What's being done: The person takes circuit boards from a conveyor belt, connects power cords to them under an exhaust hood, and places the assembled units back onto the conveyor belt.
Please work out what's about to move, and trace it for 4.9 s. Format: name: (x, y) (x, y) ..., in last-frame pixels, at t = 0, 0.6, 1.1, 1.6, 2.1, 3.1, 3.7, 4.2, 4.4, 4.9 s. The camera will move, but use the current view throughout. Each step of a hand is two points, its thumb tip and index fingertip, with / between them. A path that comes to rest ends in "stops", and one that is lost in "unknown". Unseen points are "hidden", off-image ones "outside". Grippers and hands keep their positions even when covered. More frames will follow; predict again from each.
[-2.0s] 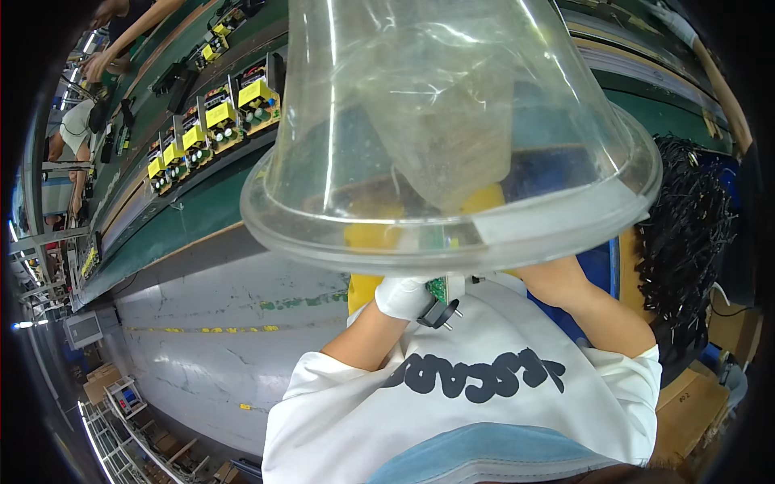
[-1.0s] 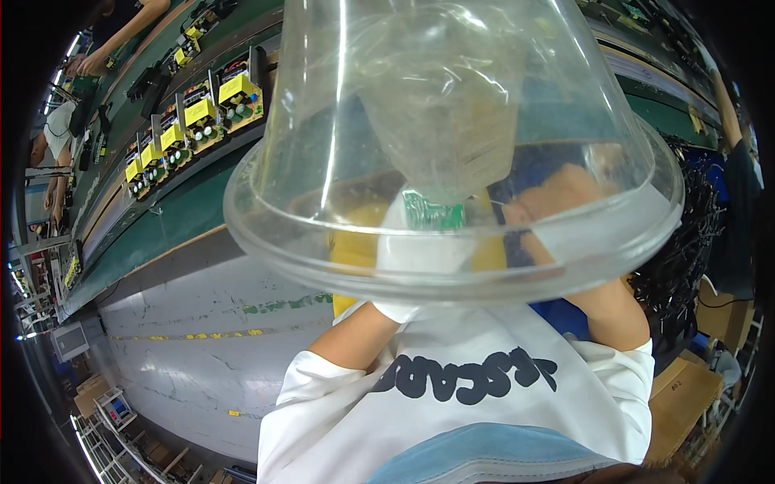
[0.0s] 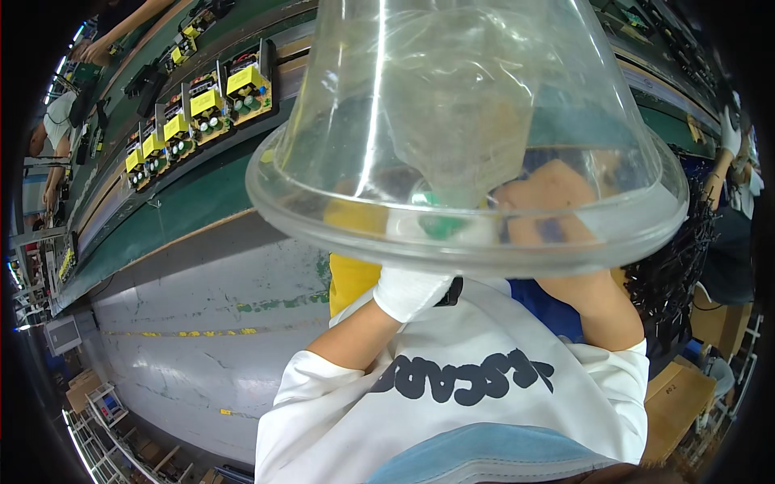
circuit board with black plug casing and cord: (441, 223) (445, 213) (443, 214) (440, 211) (441, 213) (392, 255) hidden outside outside outside
left hand: (466, 234)/(464, 215) (476, 218)/(473, 214) (476, 223)/(469, 211) (471, 219)/(463, 204) (470, 225)/(464, 212) (427, 266)/(419, 238) unknown
right hand: (505, 209)/(505, 193) (518, 213)/(526, 206) (518, 213)/(523, 201) (509, 205)/(511, 196) (573, 244)/(571, 241) (515, 196)/(494, 232) (467, 251)/(471, 252) (475, 238)/(474, 240) (474, 243)/(473, 243) (467, 237)/(464, 236)

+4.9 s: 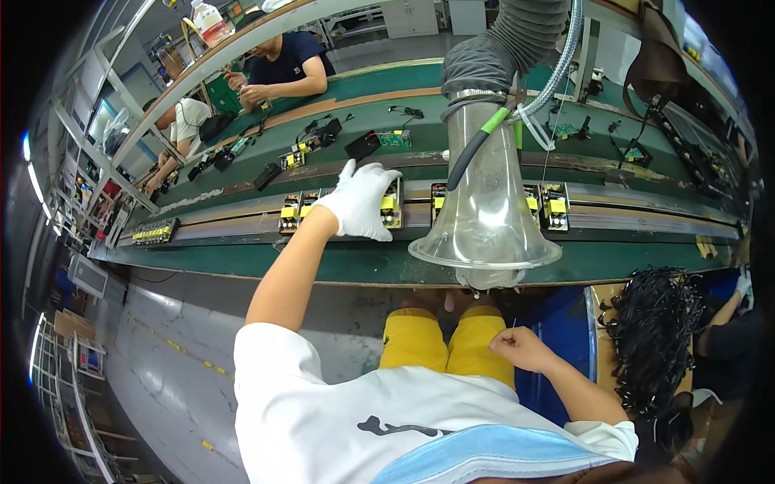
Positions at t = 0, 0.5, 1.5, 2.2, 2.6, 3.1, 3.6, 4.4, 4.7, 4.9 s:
circuit board with yellow transformer and black casing: (387, 203) (475, 360) (451, 322) (464, 344) (474, 371) (473, 370) (481, 375) (469, 333) stops
short black power cord: hidden hidden hidden (672, 284) (594, 313) (509, 359) (505, 356) (499, 352) (520, 353) hidden
left hand: (386, 235)/(397, 172) (474, 386)/(494, 323) (441, 326)/(440, 299) (451, 343)/(461, 325) (459, 371)/(484, 356) (457, 363)/(481, 345) (470, 357)/(482, 341) (474, 356)/(475, 322) (475, 351)/(473, 314) (475, 349)/(472, 315)
right hand: (493, 347)/(491, 348) (485, 349)/(474, 340) (628, 300)/(641, 302) (695, 260)/(690, 261) (596, 310)/(600, 303) (504, 360)/(504, 353) (490, 346)/(489, 330) (497, 351)/(506, 338) stops

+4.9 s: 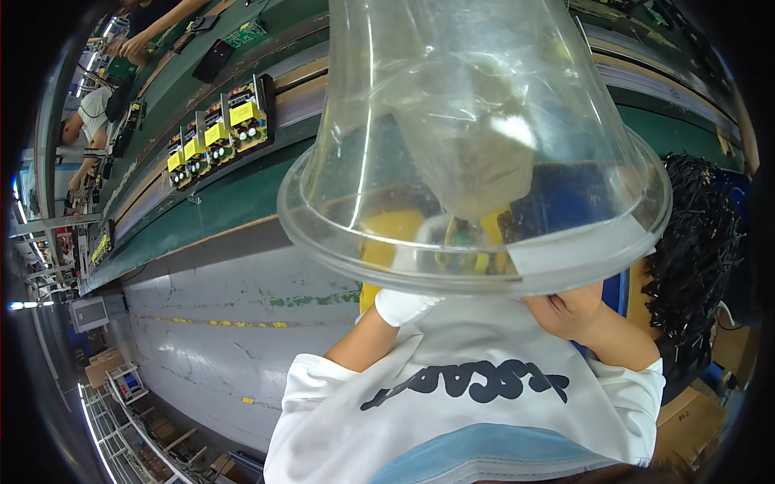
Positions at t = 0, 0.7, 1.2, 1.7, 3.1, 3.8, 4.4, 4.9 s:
circuit board with yellow transformer and black casing: (463, 252) (457, 242) (459, 243) (456, 240) (448, 236) (464, 228) stops
left hand: (473, 275)/(459, 218) (469, 271)/(451, 221) (470, 264)/(455, 225) (470, 273)/(448, 219) (480, 256)/(483, 230) (496, 238)/(494, 223) (492, 245)/(486, 224) (494, 246)/(483, 222)
right hand: (506, 284)/(518, 269) (505, 265)/(496, 274) (505, 261)/(492, 271) (506, 262)/(504, 272) (534, 224)/(520, 216) (535, 239)/(538, 231) (528, 233)/(524, 214) (528, 229)/(524, 211)

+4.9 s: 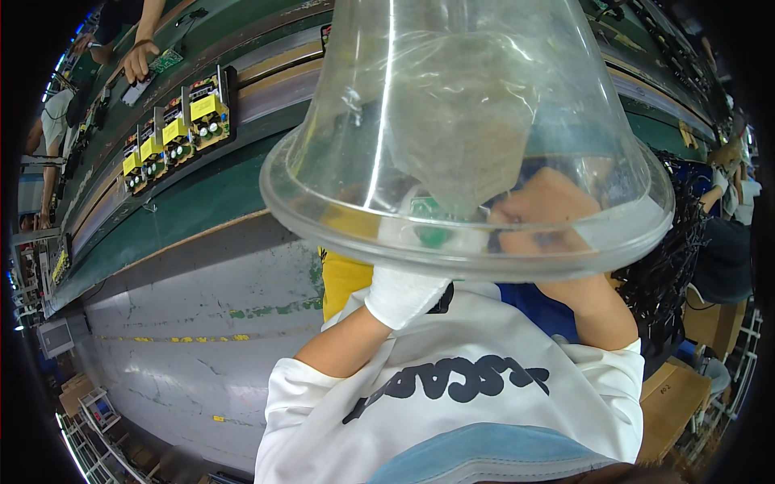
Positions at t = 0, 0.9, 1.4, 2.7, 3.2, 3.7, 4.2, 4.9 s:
circuit board with yellow transformer and black casing: (432, 220) (434, 215) (437, 215) (437, 213) (416, 231) (358, 264) hidden outside
short black power cord: hidden hidden hidden hidden hidden (412, 246) outside outside
left hand: (465, 242)/(453, 218) (462, 244)/(453, 216) (458, 251)/(452, 225) (456, 241)/(457, 227) (447, 260)/(438, 243) (396, 284)/(389, 236) unknown
right hand: (505, 222)/(501, 204) (514, 229)/(512, 213) (508, 230)/(506, 210) (577, 275)/(577, 268) (519, 270)/(515, 260) (472, 249)/(465, 262) (467, 254)/(468, 254) (474, 244)/(473, 244)

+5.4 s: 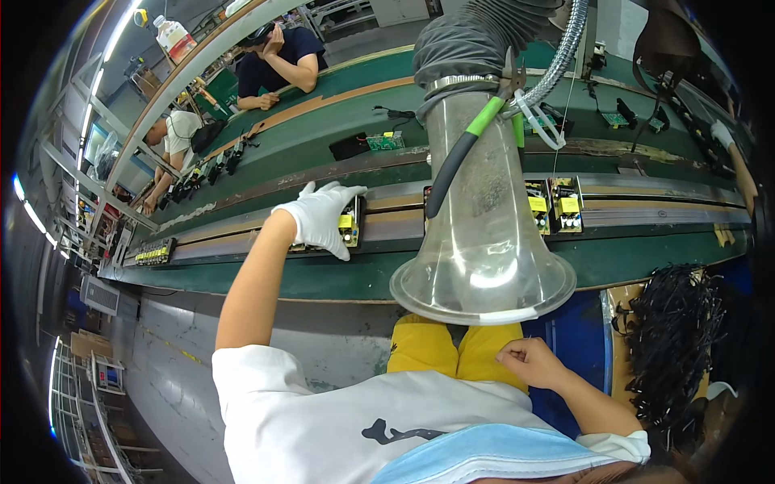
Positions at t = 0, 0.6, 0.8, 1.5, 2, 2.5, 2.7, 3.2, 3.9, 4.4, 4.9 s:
circuit board with yellow transformer and black casing: (345, 221) (439, 390) (476, 378) (464, 346) (463, 350) (467, 355) (470, 359) (476, 342) (480, 349) stops
short black power cord: hidden hidden hidden hidden (686, 287) (655, 352) (553, 359) (500, 392) (499, 362) stops
left hand: (344, 258)/(361, 190) (426, 412)/(474, 365) (473, 409)/(494, 342) (447, 361)/(449, 328) (444, 349)/(461, 320) (450, 357)/(471, 334) (457, 363)/(473, 333) (474, 359)/(476, 328) (477, 369)/(472, 328) stops
right hand: (501, 359)/(504, 361) (481, 382)/(462, 374) (490, 368)/(478, 349) (575, 339)/(590, 330) (676, 297)/(680, 302) (696, 345)/(688, 335) (553, 357)/(552, 355) (511, 367)/(511, 368) (509, 366)/(506, 371) (511, 364)/(503, 368) (512, 361)/(504, 368)

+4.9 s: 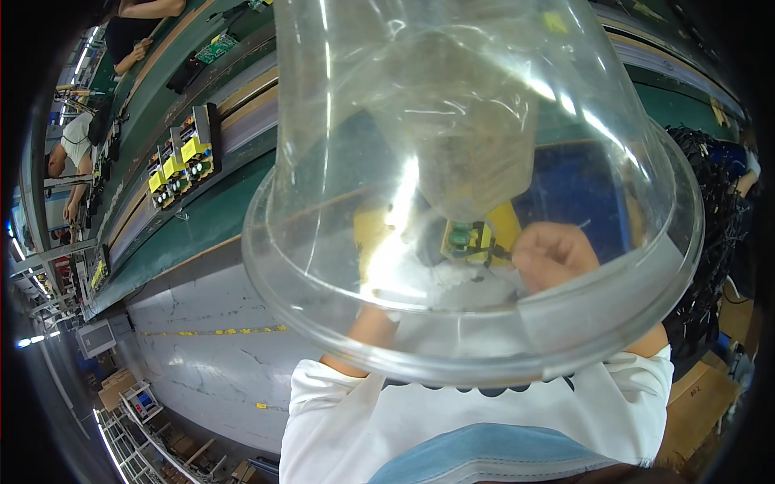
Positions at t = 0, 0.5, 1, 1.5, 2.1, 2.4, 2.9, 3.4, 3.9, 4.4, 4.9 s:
circuit board with yellow transformer and black casing: (466, 240) (460, 238) (455, 236) (460, 241) (454, 245) (450, 245) (448, 247) (442, 220) (453, 223) stops
short black power cord: (499, 253) (491, 257) (485, 259) (486, 263) (484, 239) (484, 235) (483, 243) hidden hidden hidden hidden
left hand: (469, 270)/(449, 210) (467, 264)/(444, 211) (453, 255)/(441, 226) (458, 267)/(449, 228) (456, 271)/(464, 221) (458, 266)/(474, 228) (466, 271)/(479, 238) (484, 224)/(478, 204) (492, 230)/(485, 209) (507, 218)/(490, 190) (508, 222)/(491, 196)
right hand: (517, 256)/(506, 265) (506, 259)/(497, 281) (503, 266)/(498, 284) (500, 273)/(503, 277) (497, 250)/(490, 267) (500, 251)/(493, 269) (497, 263)/(492, 281) (544, 223)/(533, 195) (528, 227)/(536, 217) (534, 231)/(527, 207) (530, 235)/(523, 203)

